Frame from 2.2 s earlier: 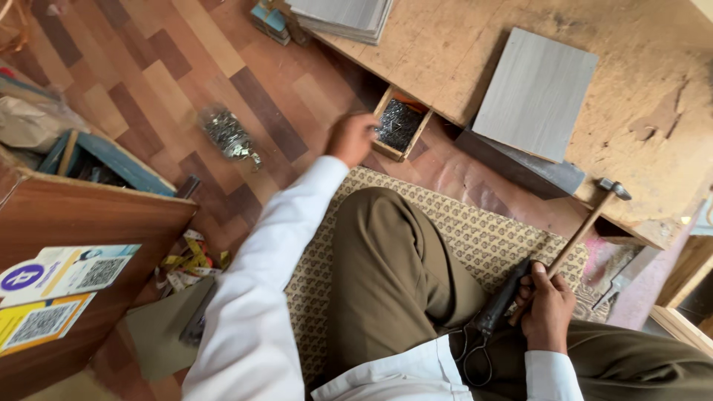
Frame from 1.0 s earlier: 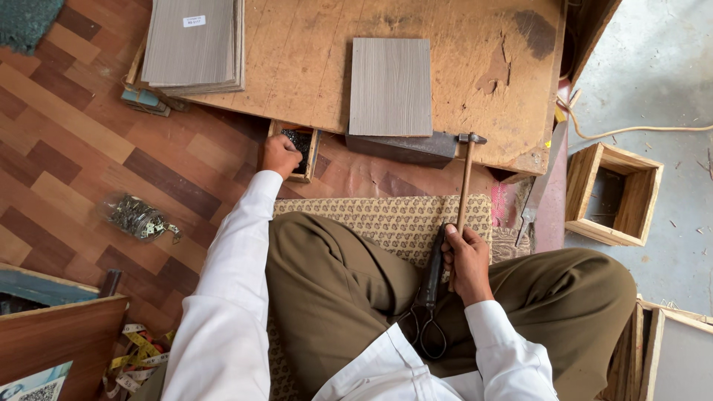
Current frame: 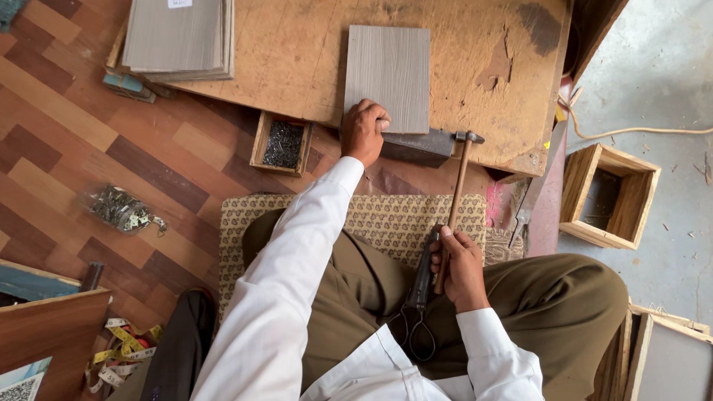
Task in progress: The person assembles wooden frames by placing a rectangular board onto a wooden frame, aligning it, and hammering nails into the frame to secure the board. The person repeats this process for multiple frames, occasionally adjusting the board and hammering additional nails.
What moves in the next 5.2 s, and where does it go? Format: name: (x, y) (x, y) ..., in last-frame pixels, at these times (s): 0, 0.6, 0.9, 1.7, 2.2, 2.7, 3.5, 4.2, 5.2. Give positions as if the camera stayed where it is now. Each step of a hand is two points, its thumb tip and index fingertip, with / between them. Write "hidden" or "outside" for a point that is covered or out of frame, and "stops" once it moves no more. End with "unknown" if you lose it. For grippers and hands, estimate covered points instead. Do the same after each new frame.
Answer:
wooden-handled hammer: (457, 197) (436, 177) (425, 180) (444, 161) (427, 173) (481, 178) (476, 181) stops
wooden frame with grey backing board: (388, 79) (389, 79) (388, 78) (388, 79) (389, 78) (388, 78) (411, 128) (375, 90) (375, 90)
small metal hanger hook: hidden hidden hidden hidden hidden hidden hidden (150, 226) (198, 201)
left hand: (380, 121)/(383, 123) (386, 127)/(387, 127) (387, 125)/(387, 126) (375, 118)/(381, 107) (376, 123)/(384, 109) (356, 121)/(347, 120) (354, 101)/(359, 93) (279, 142)/(274, 131) (195, 197)/(194, 199)
right hand: (445, 230)/(436, 231) (439, 225)/(444, 216) (435, 221)/(442, 209) (449, 213)/(457, 199) (440, 217)/(448, 205) (469, 208)/(476, 204) (492, 151)/(486, 151) (429, 200)/(429, 193) (411, 203)/(411, 195)

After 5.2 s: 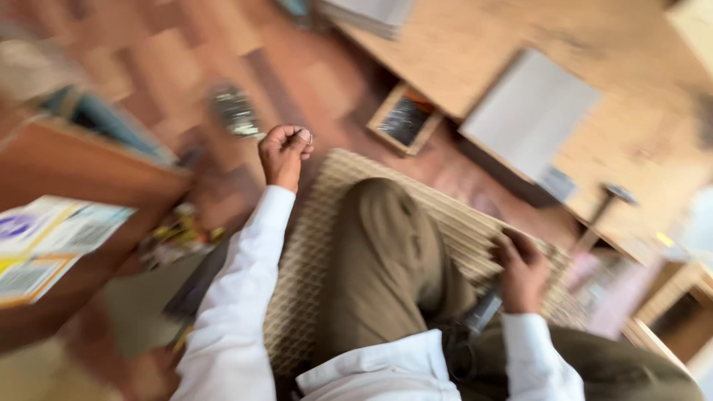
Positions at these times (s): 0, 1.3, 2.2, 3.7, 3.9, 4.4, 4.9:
wooden frame with grey backing board: (530, 116) (544, 128) (544, 135) (541, 135) (541, 134) (547, 113) (548, 113)
small metal hanger hook: (306, 139) (517, 183) (519, 192) (514, 190) (513, 189) (515, 166) (515, 164)
left hand: (305, 135)/(304, 137) (504, 178)/(505, 176) (505, 189)/(507, 190) (504, 188)/(506, 187) (505, 185)/(508, 186) (508, 167)/(500, 174) (394, 138)/(398, 135)
right hand: (503, 236)/(503, 228) (520, 191)/(517, 189) (526, 192)/(521, 195) (521, 192)/(514, 192) (520, 190)/(511, 189) (539, 273)/(572, 274) (543, 259)/(552, 262)

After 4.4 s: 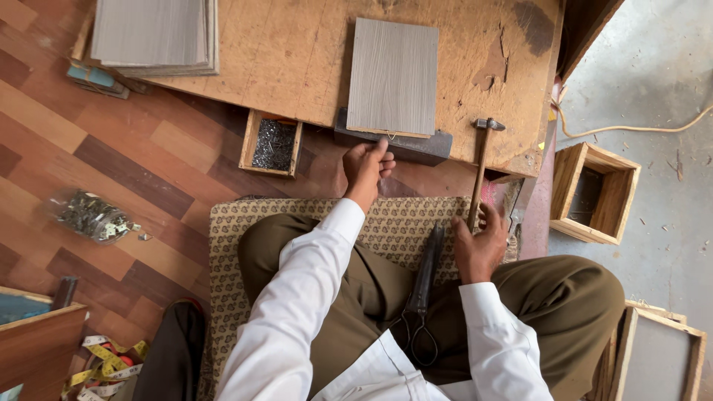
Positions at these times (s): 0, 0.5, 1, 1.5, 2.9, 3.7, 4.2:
wooden-handled hammer: (479, 184) (474, 181) (477, 181) (477, 181) (473, 179) (437, 175) (451, 161)
left hand: (387, 139)/(385, 148) (279, 156)/(282, 151) (274, 146)/(278, 146) (282, 138)/(286, 135) (390, 125)/(389, 124) (389, 126)/(392, 127) (378, 122)/(380, 121)
right hand: (457, 220)/(483, 207) (455, 206)/(465, 204) (409, 156)/(428, 138) (393, 137)/(405, 122) (462, 221)/(453, 219) (444, 225)/(452, 212) (453, 224)/(460, 211)

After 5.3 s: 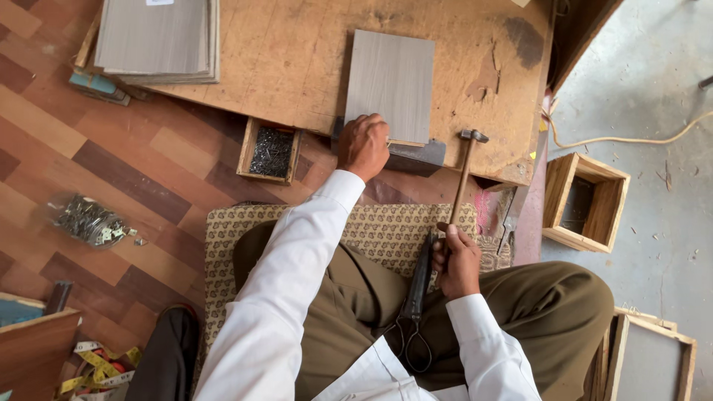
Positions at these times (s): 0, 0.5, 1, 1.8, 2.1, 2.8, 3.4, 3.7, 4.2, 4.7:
wooden-handled hammer: (460, 192) (457, 192) (456, 189) (456, 191) (457, 189) (456, 189) (456, 189) (455, 190) (455, 190) (444, 183)
left hand: (373, 136)/(378, 144) (382, 131)/(387, 132) (374, 115)/(379, 111) (271, 162)/(280, 154) (272, 163)/(281, 155) (274, 157)/(279, 153) (355, 128)/(359, 127) (382, 128)/(385, 128) (379, 131)/(382, 132) (384, 135)/(387, 135)

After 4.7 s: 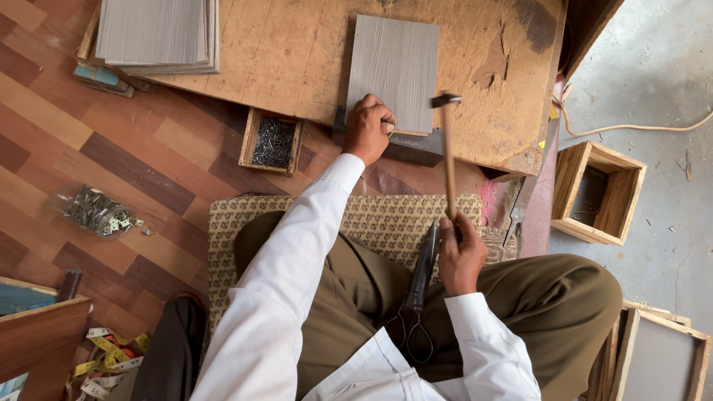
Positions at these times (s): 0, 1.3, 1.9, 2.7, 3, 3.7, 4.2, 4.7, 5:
wooden-handled hammer: (449, 173) (440, 164) (429, 164) (473, 172) stops
wooden frame with grey backing board: (393, 75) (395, 74) (395, 74) (393, 70) (435, 73) (435, 123) (399, 75) stops
left hand: (388, 124)/(391, 124) (373, 115)/(381, 106) (376, 112)/(381, 103) (389, 118)/(393, 120) (387, 58)/(388, 56) (315, 111)/(317, 109) (285, 153)/(288, 149) (282, 131)/(282, 130) (287, 123)/(288, 123)
right hand: (445, 221)/(448, 214) (443, 219)/(450, 207) (446, 220)/(453, 207) (467, 209)/(465, 206) (482, 200)/(486, 188) (481, 188)/(468, 179) (419, 131)/(426, 105) (460, 210)/(470, 204) (457, 205)/(470, 199)

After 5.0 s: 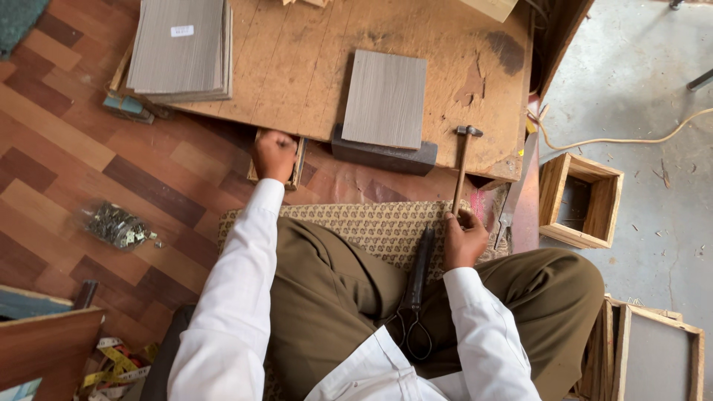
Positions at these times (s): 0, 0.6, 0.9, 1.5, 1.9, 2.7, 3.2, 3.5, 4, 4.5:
wooden frame with grey backing board: (384, 99) (385, 100) (394, 98) (393, 143) (384, 140) (667, 374) (684, 350) stops
open wooden frame without backing: (585, 202) (585, 202) (585, 202) (585, 202) (585, 202) (585, 202) (585, 202) (585, 202) (590, 201) (644, 151)
left hand: (289, 145)/(290, 144) (359, 128)/(345, 123) (405, 137)/(391, 114) (333, 152)/(338, 144) (325, 162)/(326, 157) (372, 169)/(376, 166) (338, 100)/(336, 99) (336, 63)/(329, 56) (350, 172)/(350, 167) (350, 157)/(350, 152)
right hand: (448, 214)/(459, 208) (398, 160)/(413, 133) (424, 155)/(433, 141) (453, 174)/(440, 181) (442, 188)/(433, 189) outside (515, 166)/(521, 154) (536, 174)/(540, 162) (551, 216)/(557, 220) (662, 165)/(665, 161)

